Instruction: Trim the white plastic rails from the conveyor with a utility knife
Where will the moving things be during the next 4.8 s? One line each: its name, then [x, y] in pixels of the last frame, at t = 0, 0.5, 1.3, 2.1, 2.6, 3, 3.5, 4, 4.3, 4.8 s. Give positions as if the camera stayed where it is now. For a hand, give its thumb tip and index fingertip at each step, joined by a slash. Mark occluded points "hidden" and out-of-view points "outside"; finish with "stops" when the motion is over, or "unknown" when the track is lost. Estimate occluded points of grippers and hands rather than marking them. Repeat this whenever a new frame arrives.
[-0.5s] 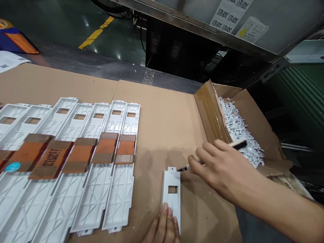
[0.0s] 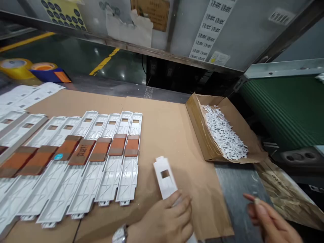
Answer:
white plastic rail: [175, 206] [163, 212] [165, 216] [160, 212] outside outside outside outside outside outside
utility knife: [201, 172] [207, 205] [188, 201] [196, 197] [179, 231] outside outside outside outside outside
left hand: [189, 222]/[188, 220] [161, 226]/[168, 204] [161, 238]/[167, 210] [155, 226]/[156, 196] outside/[125, 218] outside/[118, 239] outside outside outside outside

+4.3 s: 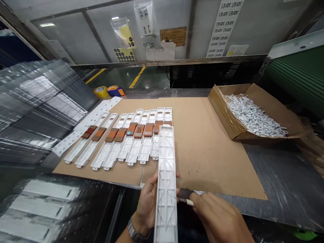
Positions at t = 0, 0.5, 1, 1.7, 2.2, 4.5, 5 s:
white plastic rail: [167, 189] [165, 222] [161, 223] [163, 226] [162, 226] hidden [105, 155]
utility knife: [191, 202] [194, 219] [185, 210] [179, 211] [174, 213] hidden hidden
left hand: [162, 173]/[178, 176] [172, 190]/[194, 226] [172, 190]/[191, 231] [173, 196]/[191, 241] [173, 195]/[189, 238] unknown
right hand: [198, 206]/[188, 201] [191, 202]/[195, 208] [188, 197]/[189, 202] [186, 200]/[192, 209] [185, 200]/[189, 208] [112, 135]/[116, 130] [108, 130]/[113, 129]

